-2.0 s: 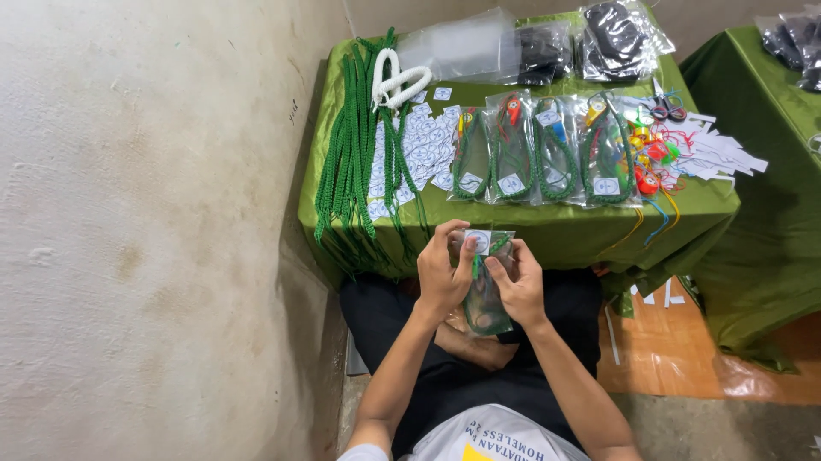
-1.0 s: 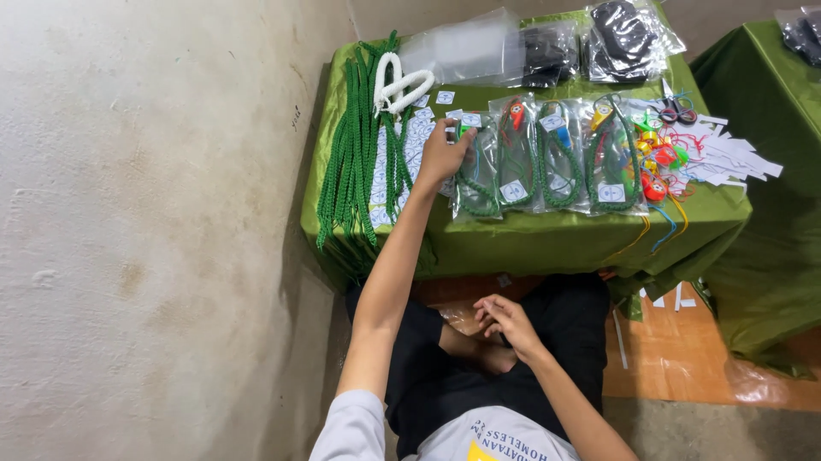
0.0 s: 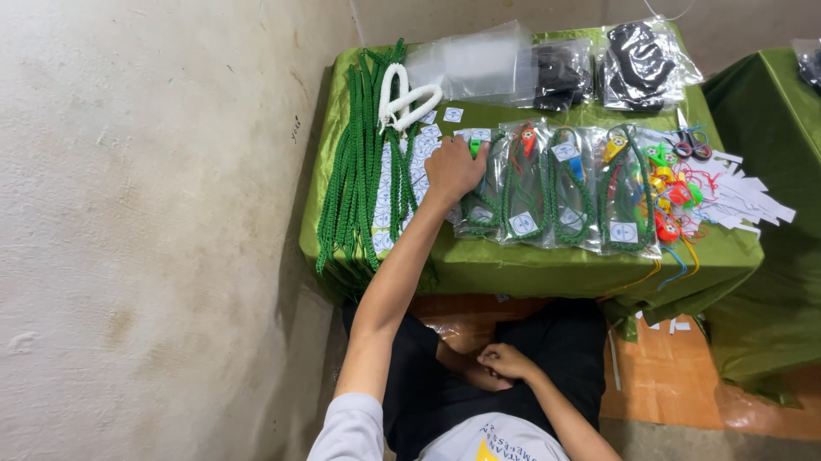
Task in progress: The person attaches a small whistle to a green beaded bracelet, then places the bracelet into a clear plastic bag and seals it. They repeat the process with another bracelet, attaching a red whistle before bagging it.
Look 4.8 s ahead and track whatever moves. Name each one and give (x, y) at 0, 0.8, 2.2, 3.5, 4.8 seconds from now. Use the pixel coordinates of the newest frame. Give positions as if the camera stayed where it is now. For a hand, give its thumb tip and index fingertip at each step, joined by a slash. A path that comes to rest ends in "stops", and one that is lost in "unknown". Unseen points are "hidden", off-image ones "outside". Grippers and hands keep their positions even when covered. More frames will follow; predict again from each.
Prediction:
green braided cord: hidden hidden (358, 173) (552, 303) (498, 341)
left hand: (486, 145)/(460, 151) (372, 121)/(372, 120) (359, 108)/(358, 95) (545, 331)/(553, 321) (438, 325)/(448, 312)
right hand: (479, 359)/(480, 363) (486, 359)/(485, 360) (490, 358)/(486, 360) (544, 297)/(545, 276) (509, 353)/(503, 337)

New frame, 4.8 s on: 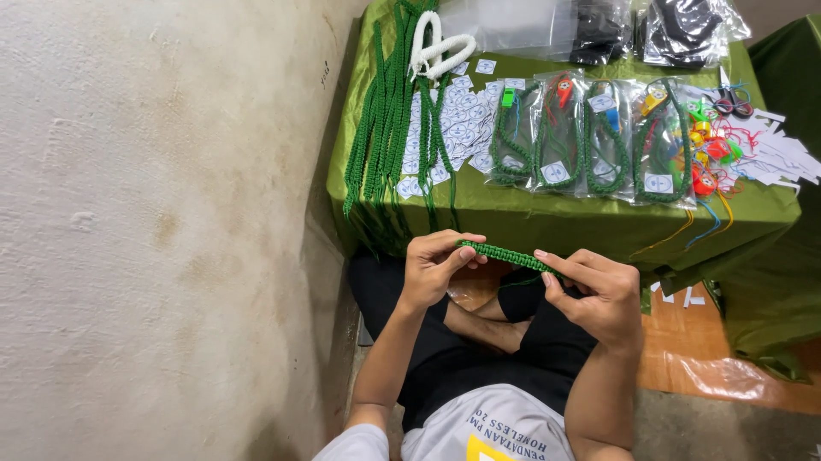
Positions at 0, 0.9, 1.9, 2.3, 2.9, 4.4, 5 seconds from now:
green braided cord: (532, 262) (545, 253) (536, 260) (531, 253) (530, 246) (500, 239) (488, 223)
left hand: (473, 249)/(482, 238) (479, 241)/(477, 227) (510, 266)/(505, 248) (488, 252)/(483, 237) (461, 230)/(468, 227) (479, 223)/(493, 231) (430, 199)/(461, 211)
right hand: (543, 274)/(539, 257) (563, 263)/(563, 248) (563, 268)/(561, 258) (575, 266)/(579, 258) (584, 258)/(587, 250) (578, 257)/(579, 248) (585, 253)/(586, 244)

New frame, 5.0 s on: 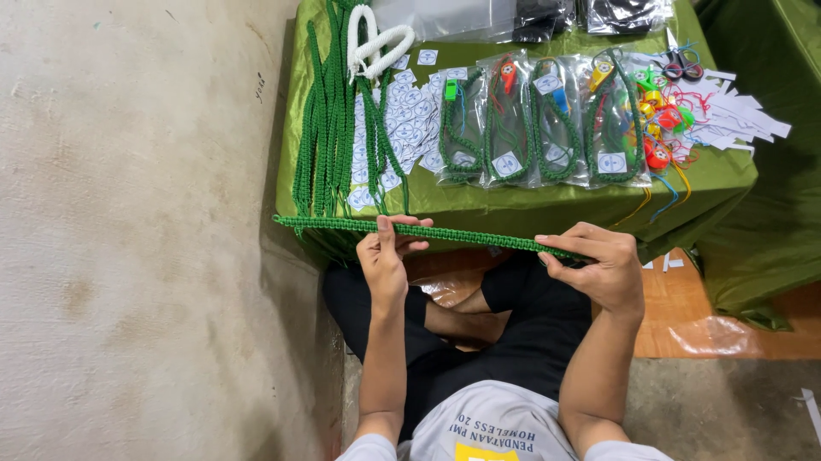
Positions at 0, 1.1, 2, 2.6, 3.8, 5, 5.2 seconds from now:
green braided cord: (443, 233) (411, 225) (461, 226) (422, 222) (511, 265) (473, 277) (476, 275)
left hand: (380, 216)/(415, 223) (336, 192)/(356, 182) (417, 176)/(438, 166) (300, 176)/(297, 164) (542, 279)/(525, 265) (524, 283)/(520, 274) (519, 281)/(517, 273)
right hand: (544, 252)/(543, 244) (536, 271)/(529, 262) (495, 304)/(490, 300) (560, 280)/(549, 267) (554, 282)/(556, 270) (546, 282)/(547, 269) (553, 281)/(555, 271)

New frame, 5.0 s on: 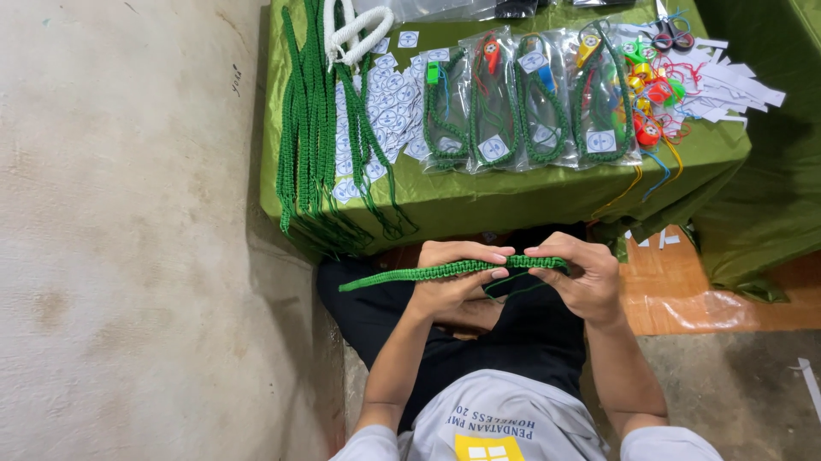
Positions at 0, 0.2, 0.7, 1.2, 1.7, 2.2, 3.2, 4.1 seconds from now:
green braided cord: (455, 268) (458, 266) (458, 263) (466, 265) (461, 261) (468, 260) (473, 255) (480, 252)
left hand: (506, 271)/(501, 263) (500, 270)/(497, 262) (492, 270)/(491, 258) (489, 274)/(488, 261) (475, 273)/(472, 259) (459, 274)/(462, 258) (442, 273)/(444, 262) (430, 271)/(432, 259)
right hand: (529, 269)/(530, 256) (536, 268)/(538, 258) (549, 266)/(552, 256) (553, 265)/(554, 257) (572, 262)/(573, 252) (585, 265)/(591, 247) (613, 259)/(616, 238) (645, 250)/(646, 231)

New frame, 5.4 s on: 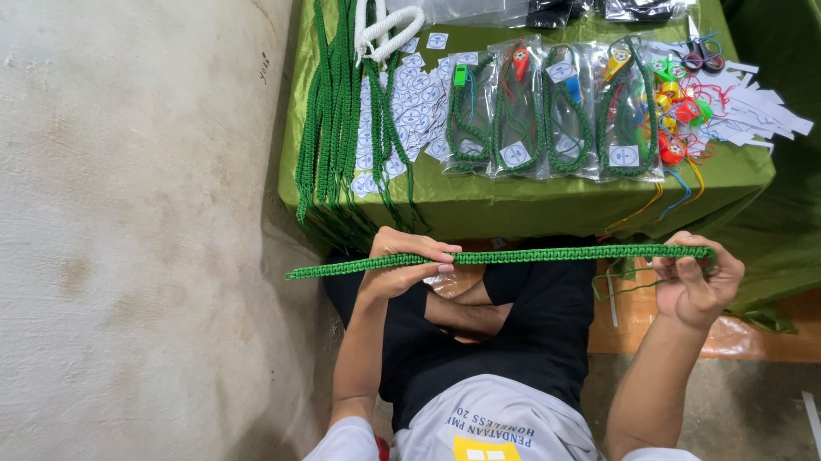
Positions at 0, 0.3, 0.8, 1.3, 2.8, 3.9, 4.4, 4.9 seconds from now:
green braided cord: (500, 257) (503, 254) (428, 265) (442, 267) (472, 277) (520, 273) (523, 273) (473, 258)
left hand: (447, 271)/(448, 258) (444, 268)/(445, 255) (470, 275)/(473, 264) (482, 278)/(482, 269) (491, 287)/(493, 275) (452, 280)/(452, 264) (449, 278)/(447, 262) (407, 228)/(421, 220)
right hand: (685, 261)/(685, 244) (683, 253)/(686, 236) (595, 252)/(593, 229) (500, 278)/(498, 262) (507, 281)/(506, 271) (568, 285)/(571, 262) (570, 287)/(574, 264) (498, 277)/(494, 266)

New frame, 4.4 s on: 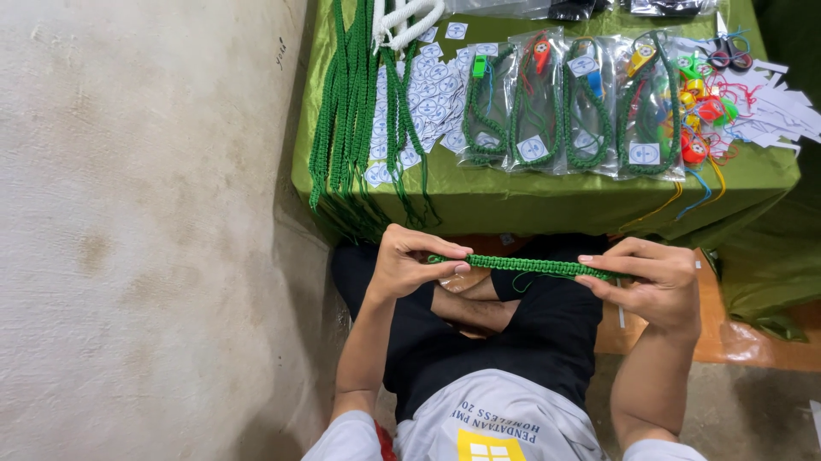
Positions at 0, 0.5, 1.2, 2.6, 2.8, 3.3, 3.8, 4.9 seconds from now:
green braided cord: (536, 266) (486, 250) (434, 256) (456, 272) (460, 273) (472, 282) (499, 266) (461, 276)
red whistle with red string: (695, 150) (695, 150) (695, 150) (709, 133) (703, 143) (708, 175) (594, 174) (677, 230)
left hand: (462, 268)/(461, 252) (422, 217)/(435, 209) (409, 230)/(422, 223) (447, 243)/(458, 243) (451, 244)/(462, 244) (490, 258)/(497, 230) (541, 266)/(540, 257) (479, 232)/(487, 221)
right hand: (582, 283)/(589, 260) (511, 270)/(508, 259) (714, 181)/(718, 166) (718, 159)/(730, 122) (707, 175)/(724, 132) (705, 210)/(716, 163) (606, 196)/(599, 162) (671, 239)/(693, 194)

